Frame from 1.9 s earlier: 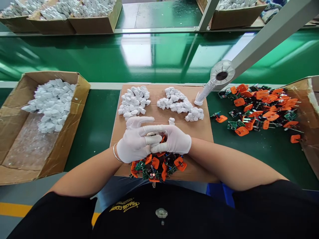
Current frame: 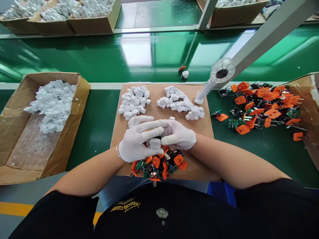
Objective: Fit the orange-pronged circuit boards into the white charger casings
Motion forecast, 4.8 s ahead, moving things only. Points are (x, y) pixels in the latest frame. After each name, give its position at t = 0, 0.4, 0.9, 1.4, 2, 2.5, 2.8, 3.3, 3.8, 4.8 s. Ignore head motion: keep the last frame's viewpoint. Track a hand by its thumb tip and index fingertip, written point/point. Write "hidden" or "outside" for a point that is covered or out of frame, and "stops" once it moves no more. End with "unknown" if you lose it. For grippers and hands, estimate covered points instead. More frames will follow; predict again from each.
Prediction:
orange-pronged circuit board: (151, 141) (156, 140) (157, 135) (151, 136) (145, 136) (146, 138) (146, 137) (154, 141) (152, 142) (152, 145)
white charger casing: (155, 143) (154, 142) (154, 134) (153, 134) (153, 134) (152, 136) (153, 137) (157, 139) hidden hidden
left hand: (164, 152)/(164, 132) (160, 154)/(165, 134) (154, 136)/(160, 133) (156, 140)/(157, 126) (158, 142)/(156, 120) (161, 143)/(162, 129) (160, 139)/(160, 133) (162, 145)/(163, 130) (161, 140)/(163, 135) (164, 145)/(161, 138)
right hand: (162, 146)/(149, 133) (162, 147)/(161, 132) (158, 143)/(164, 130) (159, 139)/(166, 131) (159, 131)/(161, 128) (152, 138)/(150, 135) (152, 142)/(148, 134) (154, 136)/(151, 137) (154, 141)/(145, 138) (152, 147)/(151, 144)

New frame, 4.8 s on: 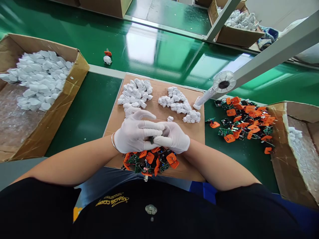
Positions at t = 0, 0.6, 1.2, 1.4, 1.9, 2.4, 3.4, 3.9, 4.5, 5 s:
orange-pronged circuit board: (152, 139) (156, 138) (157, 137) (159, 137) (168, 137) hidden (126, 63) (99, 45) stops
white charger casing: hidden hidden (161, 137) (162, 139) (165, 135) (168, 129) (121, 59) (113, 45) stops
left hand: (161, 141)/(160, 134) (161, 142)/(159, 136) (160, 142)/(162, 136) (162, 143)/(164, 136) (160, 146)/(158, 140) (158, 137)/(163, 124) (123, 54)/(118, 56) (141, 99)/(143, 90) (146, 101)/(147, 98) (149, 115)/(151, 109)
right hand: (152, 141)/(149, 138) (153, 143)/(149, 139) (151, 147)/(142, 128) (149, 147)/(155, 143) (149, 147)/(150, 140) (162, 132)/(153, 127) (168, 122)/(165, 120) (167, 114)/(162, 112) (164, 114)/(162, 114) (161, 113)/(161, 112)

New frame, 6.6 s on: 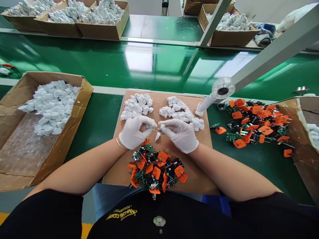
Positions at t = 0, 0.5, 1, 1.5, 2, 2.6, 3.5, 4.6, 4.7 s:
orange-pronged circuit board: (148, 146) (148, 146) (148, 146) (152, 143) (151, 135) (144, 135) (149, 137) (157, 139) (157, 140)
white charger casing: (150, 127) (154, 134) hidden hidden hidden (154, 130) (155, 131) hidden hidden
left hand: (154, 128)/(152, 124) (157, 131)/(160, 131) (156, 137)/(159, 134) (155, 143)/(157, 135) (155, 134)/(156, 123) (144, 128)/(150, 121) (155, 127)/(154, 126) (159, 142)/(161, 132) (160, 143)/(161, 133)
right hand: (161, 129)/(163, 125) (157, 133)/(157, 129) (164, 124)/(167, 121) (163, 125)/(165, 124) (165, 125)/(162, 119) (159, 139)/(159, 137) (161, 130)/(158, 122) (162, 142)/(163, 134) (162, 143)/(163, 134)

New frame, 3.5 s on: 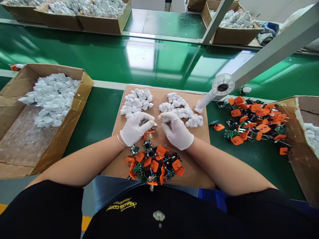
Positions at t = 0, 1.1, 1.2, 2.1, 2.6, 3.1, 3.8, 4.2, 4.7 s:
orange-pronged circuit board: (148, 131) (156, 132) (156, 133) (151, 140) (152, 135) (153, 137) (155, 138) (156, 138) (154, 136)
white charger casing: (154, 126) hidden hidden hidden (160, 130) (160, 132) (162, 134) (159, 142) (159, 139)
left hand: (154, 122)/(153, 120) (158, 136)/(160, 126) (159, 137)/(160, 127) (161, 145)/(161, 136) (160, 141)/(162, 127) (163, 141)/(164, 131) (163, 144)/(169, 132) (161, 142)/(168, 132) (162, 143)/(168, 130)
right hand: (160, 124)/(157, 117) (160, 135)/(161, 128) (160, 136)/(162, 128) (156, 144)/(158, 129) (161, 138)/(157, 128) (160, 140)/(158, 131) (161, 143)/(160, 132) (162, 140)/(162, 131) (164, 137)/(160, 129)

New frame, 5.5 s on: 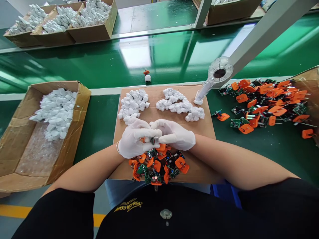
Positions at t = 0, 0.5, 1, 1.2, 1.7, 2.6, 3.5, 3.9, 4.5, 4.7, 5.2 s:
orange-pronged circuit board: (148, 140) (149, 140) (156, 141) (156, 141) (150, 141) (150, 143) (153, 145) (147, 142) (160, 142) (161, 141) (149, 144)
left hand: (160, 144)/(160, 134) (157, 142)/(160, 136) (160, 142)/(157, 140) (162, 145)/(160, 140) (161, 147)/(159, 135) (164, 155)/(164, 131) (161, 152)/(162, 140) (158, 143)/(159, 137) (159, 145)/(154, 145) (162, 146)/(155, 146) (160, 144)/(156, 141)
right hand: (158, 143)/(153, 131) (154, 147)/(152, 138) (152, 153)/(142, 136) (152, 151)/(145, 138) (162, 143)/(149, 138) (162, 150)/(166, 133) (159, 149)/(166, 135) (159, 142)/(151, 135) (156, 157)/(148, 145) (151, 158)/(154, 148) (157, 151)/(153, 142)

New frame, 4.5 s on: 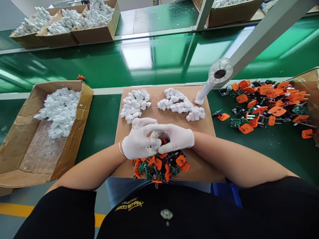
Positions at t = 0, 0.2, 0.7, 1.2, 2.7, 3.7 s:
orange-pronged circuit board: (161, 141) (162, 139) (151, 142) (147, 139) (149, 140) (145, 141)
white charger casing: (155, 136) (155, 137) (155, 144) (153, 138) (153, 139) (148, 142)
left hand: (160, 144)/(156, 144) (163, 145)/(156, 144) (161, 142)/(158, 139) (158, 141)/(158, 133) (164, 139)/(160, 131) (160, 147)/(158, 136)
right hand: (158, 155)/(149, 143) (153, 155)/(155, 146) (159, 149)/(154, 140) (159, 142)/(154, 134) (154, 136)/(151, 134) (154, 143)/(149, 137)

